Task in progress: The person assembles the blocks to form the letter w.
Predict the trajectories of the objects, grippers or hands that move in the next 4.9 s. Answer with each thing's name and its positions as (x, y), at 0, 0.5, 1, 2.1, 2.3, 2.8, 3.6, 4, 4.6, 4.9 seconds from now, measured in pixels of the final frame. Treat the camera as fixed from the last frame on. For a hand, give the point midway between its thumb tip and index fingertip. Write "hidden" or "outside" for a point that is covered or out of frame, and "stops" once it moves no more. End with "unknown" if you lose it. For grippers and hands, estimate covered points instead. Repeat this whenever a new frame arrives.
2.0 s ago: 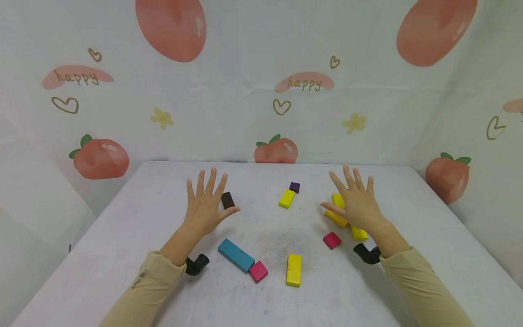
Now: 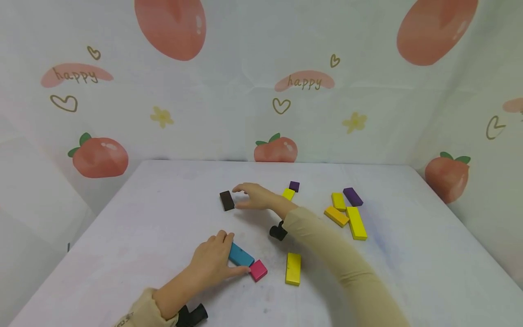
long blue block: (239, 254) (239, 255) (238, 255) (235, 233) (236, 230) stops
left hand: (237, 257) (238, 257) (238, 256) (235, 233) (235, 231) (234, 233) (233, 241) stops
right hand: (231, 200) (224, 200) (223, 201) (223, 201) (223, 200) (223, 200) (220, 203) stops

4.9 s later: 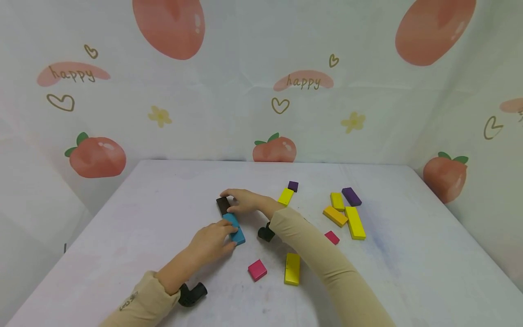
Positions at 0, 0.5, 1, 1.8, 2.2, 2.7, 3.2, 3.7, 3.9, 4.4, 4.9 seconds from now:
pink square block: (257, 270) (257, 270) (257, 270) (257, 270) (257, 270) (257, 266) (257, 253) (256, 249) (254, 248) stops
left hand: (232, 240) (229, 225) (227, 220) stops
right hand: (221, 204) (227, 202) (242, 215) (257, 265) (256, 274) (256, 269) (256, 256) (254, 253) (252, 252) stops

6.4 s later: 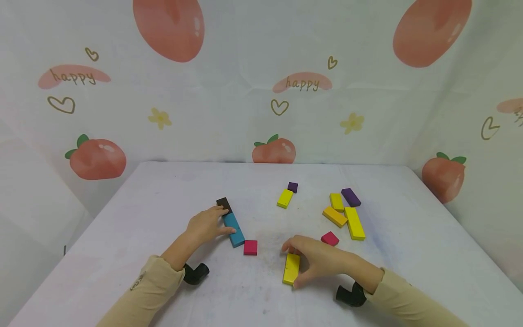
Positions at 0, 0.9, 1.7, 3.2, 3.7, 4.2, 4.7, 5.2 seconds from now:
yellow rectangular block: (291, 269) (286, 251) (277, 235) (266, 231) stops
right hand: (284, 270) (281, 252) (272, 236) (261, 233) (260, 233) (260, 234) (260, 233) (268, 219)

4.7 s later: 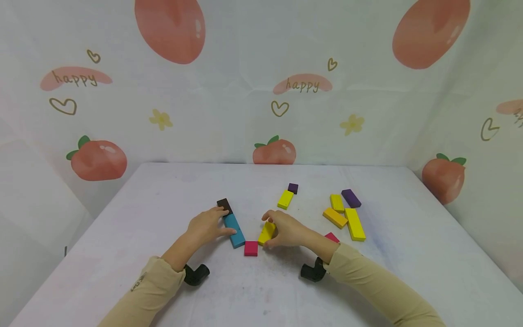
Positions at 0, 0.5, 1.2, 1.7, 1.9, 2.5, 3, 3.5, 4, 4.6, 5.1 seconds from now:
yellow rectangular block: (285, 200) (285, 200) (285, 200) (285, 200) (285, 200) (284, 200) (282, 200) (281, 203) (280, 208) (279, 212) (276, 213)
right hand: (260, 234) (269, 220) (284, 201) (285, 200) (284, 200) (283, 200) (281, 201) (281, 204) (280, 209) (278, 212) (275, 213)

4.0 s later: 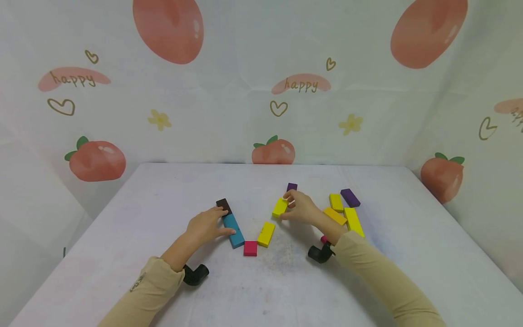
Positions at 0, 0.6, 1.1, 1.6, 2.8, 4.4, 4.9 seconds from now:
right hand: (279, 209) (277, 211) (274, 213) (272, 215) (273, 214) (275, 211) (288, 197)

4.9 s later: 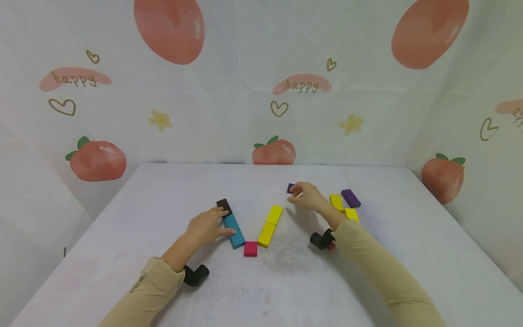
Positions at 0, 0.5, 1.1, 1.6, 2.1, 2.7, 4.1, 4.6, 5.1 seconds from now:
small purple square block: (291, 188) (292, 188) (292, 188) (292, 189) (292, 189) (293, 188) (289, 197) (288, 201) (288, 204)

